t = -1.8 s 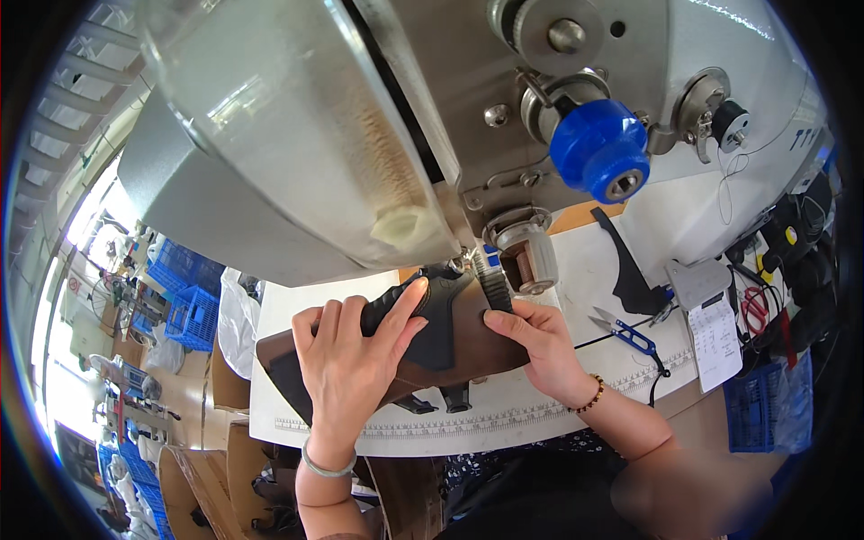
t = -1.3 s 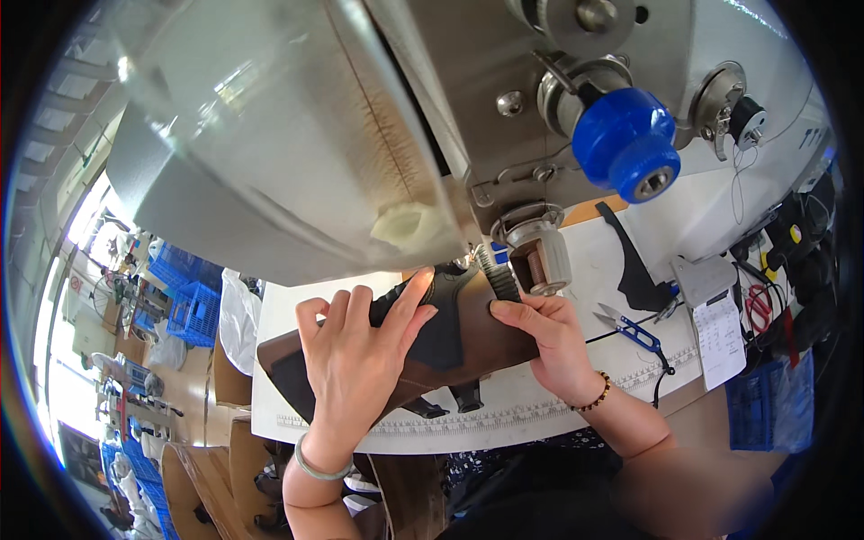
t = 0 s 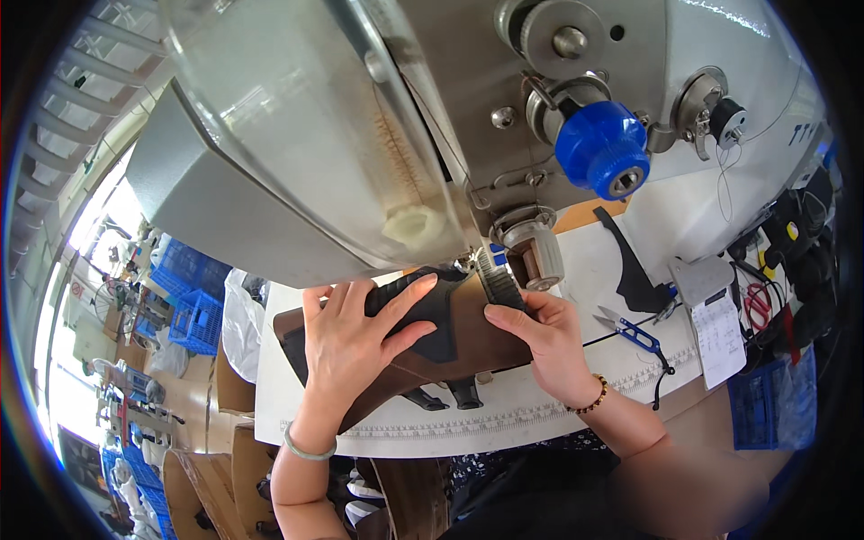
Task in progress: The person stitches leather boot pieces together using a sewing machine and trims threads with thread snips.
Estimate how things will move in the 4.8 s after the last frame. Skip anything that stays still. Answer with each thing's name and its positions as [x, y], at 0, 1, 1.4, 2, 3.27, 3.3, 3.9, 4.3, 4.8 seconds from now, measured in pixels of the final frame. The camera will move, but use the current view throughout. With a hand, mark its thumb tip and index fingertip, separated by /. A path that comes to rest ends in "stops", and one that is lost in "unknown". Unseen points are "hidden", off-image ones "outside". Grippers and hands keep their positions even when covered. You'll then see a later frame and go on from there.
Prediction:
left hand: [427, 328]/[429, 280] [423, 326]/[423, 278] [417, 326]/[432, 286] [412, 313]/[426, 278] [404, 312]/[414, 279] [404, 311]/[414, 278] [418, 321]/[425, 288] [417, 310]/[426, 277] [504, 385]/[492, 321]
right hand: [493, 310]/[489, 308] [503, 303]/[496, 305] [497, 324]/[488, 313] [501, 313]/[490, 305] [509, 327]/[506, 344] [511, 324]/[508, 345] [515, 324]/[515, 335] [516, 314]/[512, 323] [513, 322]/[502, 316]

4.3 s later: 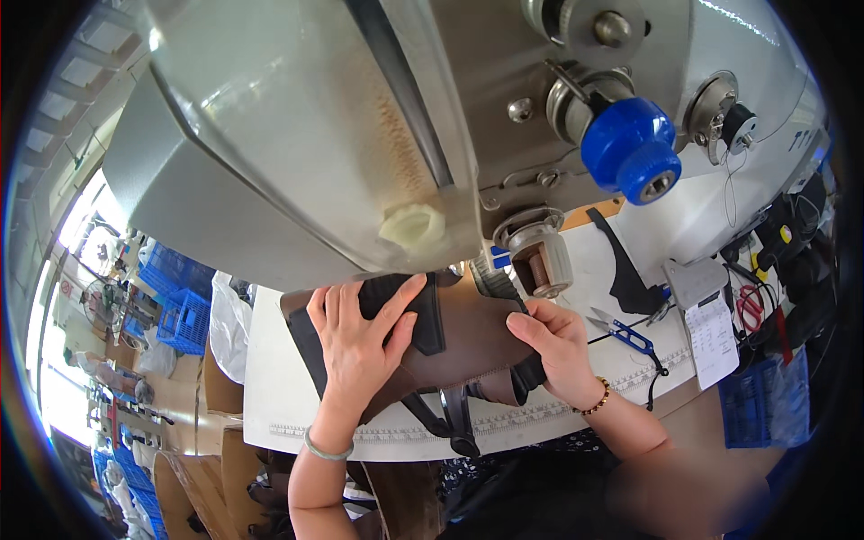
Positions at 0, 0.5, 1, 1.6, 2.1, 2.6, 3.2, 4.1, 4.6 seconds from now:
brown and black leather boot upper: [423, 348] [403, 346] [402, 348] [401, 350] [398, 346] [392, 332] [391, 324] [402, 299] [399, 301]
left hand: [408, 313]/[417, 280] [498, 390]/[486, 326] [499, 366]/[485, 313] [496, 357]/[489, 318] [494, 360]/[493, 322] [487, 347]/[487, 307] [476, 345]/[481, 303] [438, 331]/[461, 298] [461, 325]/[466, 303]
right hand: [510, 318]/[506, 327] [507, 326]/[496, 320] [506, 361]/[486, 316] [504, 356]/[483, 312] [509, 370]/[490, 321] [506, 365]/[487, 317] [483, 384]/[472, 337] [428, 416]/[438, 358] [561, 313]/[535, 286]

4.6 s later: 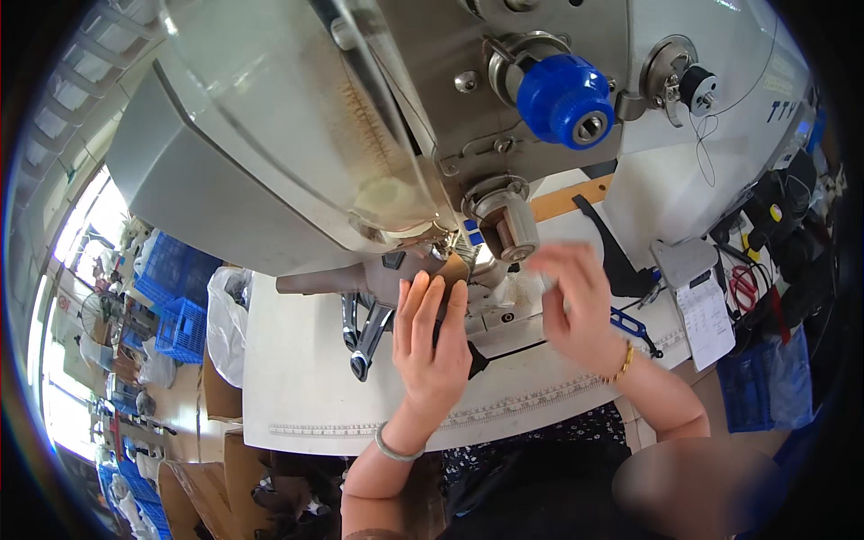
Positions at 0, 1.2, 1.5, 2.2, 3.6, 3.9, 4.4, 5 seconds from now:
brown and black leather boot upper: [391, 286] [392, 272] [395, 273] [385, 291] [396, 315] [391, 329] [387, 327] [383, 330]
left hand: [454, 309]/[457, 286] [428, 287]/[442, 272] [430, 290]/[444, 274] [431, 321]/[443, 278] [312, 318]/[285, 309] [436, 321]/[438, 276] [434, 317]/[447, 294] [440, 326]/[449, 299]
right hand: [553, 294]/[525, 267] [527, 262]/[499, 233] [523, 262]/[494, 232] [497, 220]/[485, 214] [465, 335]/[463, 337] [458, 313]/[467, 316] [470, 318]/[465, 321] [464, 319]/[481, 328]

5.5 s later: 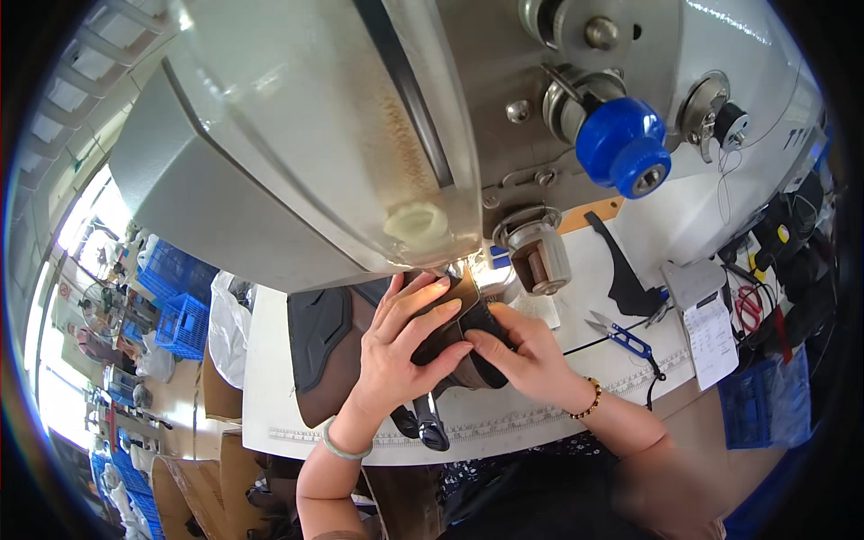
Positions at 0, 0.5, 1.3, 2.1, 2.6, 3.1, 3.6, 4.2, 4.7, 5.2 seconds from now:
brown and black leather boot upper: [389, 344] [387, 335] [376, 336] [398, 345] [401, 354] [453, 401] [461, 394] [460, 396] [459, 392] [459, 376]
left hand: [464, 341]/[457, 304] [443, 327]/[461, 307] [442, 312]/[455, 290] [460, 302]/[442, 282] [452, 310]/[443, 252] [488, 316]/[439, 268] [486, 315]/[416, 267] [485, 307]/[430, 260] [482, 303]/[441, 254] [385, 328]/[357, 307]
right hand: [473, 338]/[473, 332] [478, 354]/[473, 341] [473, 350]/[466, 332] [490, 328]/[483, 319] [489, 330]/[486, 322] [519, 275]/[521, 293] [519, 277]/[513, 275] [512, 267]/[511, 270] [509, 270]/[515, 268] [515, 263]/[513, 250]

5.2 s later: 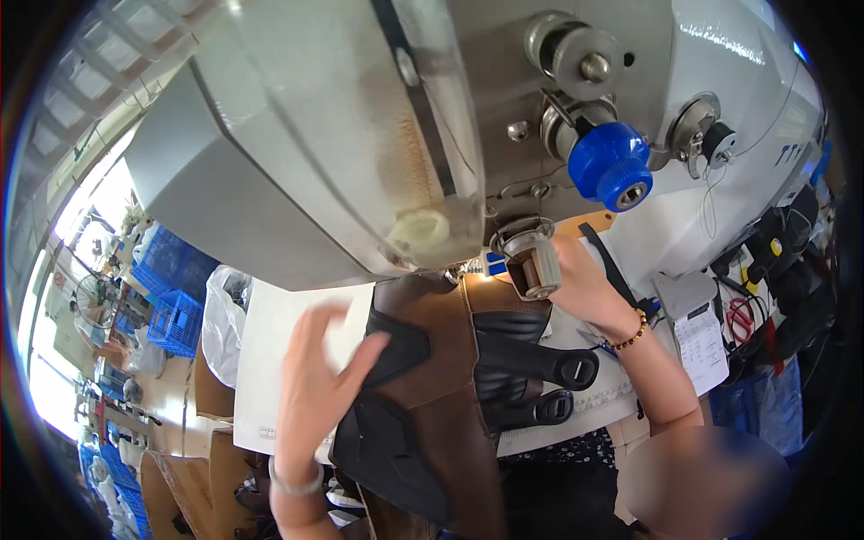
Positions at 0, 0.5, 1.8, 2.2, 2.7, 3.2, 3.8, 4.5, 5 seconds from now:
brown and black leather boot upper: [448, 385] [434, 392] [381, 343] [378, 339] [379, 346] [387, 344] [378, 350] stops
left hand: [376, 336]/[349, 315] [385, 494]/[385, 467] [487, 352]/[451, 303] [465, 349]/[462, 314] [481, 343]/[471, 306] [496, 376]/[460, 313] [458, 352]/[465, 319] [453, 356]/[465, 322] [448, 344]/[457, 314]
right hand: [505, 274]/[503, 261] [502, 277]/[497, 272] [474, 332]/[470, 331] [481, 335]/[477, 337] [490, 324]/[474, 316] [495, 332]/[477, 320] [479, 403]/[469, 399] [478, 406]/[476, 410] [475, 397]/[469, 396]

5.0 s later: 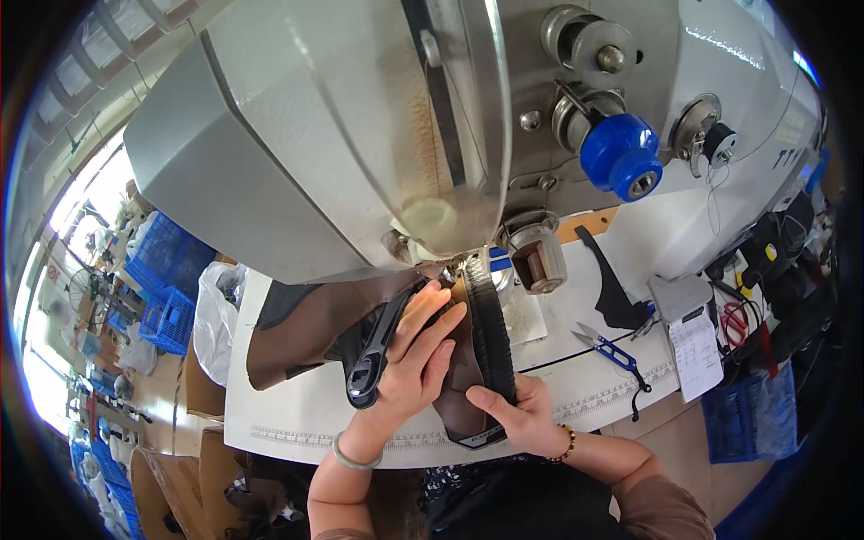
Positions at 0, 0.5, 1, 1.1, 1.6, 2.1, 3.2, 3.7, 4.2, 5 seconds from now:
brown and black leather boot upper: [375, 344] [377, 342] [376, 334] [378, 333] [371, 331] [376, 333] [380, 330] [377, 333] [377, 328] [379, 319]
left hand: [448, 340]/[459, 309] [442, 364]/[450, 307] [433, 377]/[452, 314] [428, 377]/[453, 312] [420, 374]/[453, 313] [424, 368]/[452, 314] [423, 368]/[454, 309] [429, 373]/[461, 314] [429, 369]/[462, 311] [411, 345]/[459, 310]
right hand: [474, 394]/[468, 393] [473, 379]/[465, 378] [478, 369]/[471, 383] [495, 339]/[484, 353] [482, 343]/[481, 352] [480, 345]/[478, 349] [486, 332]/[479, 333] [487, 349]/[489, 358] [485, 334]/[485, 345] [481, 340]/[470, 333]

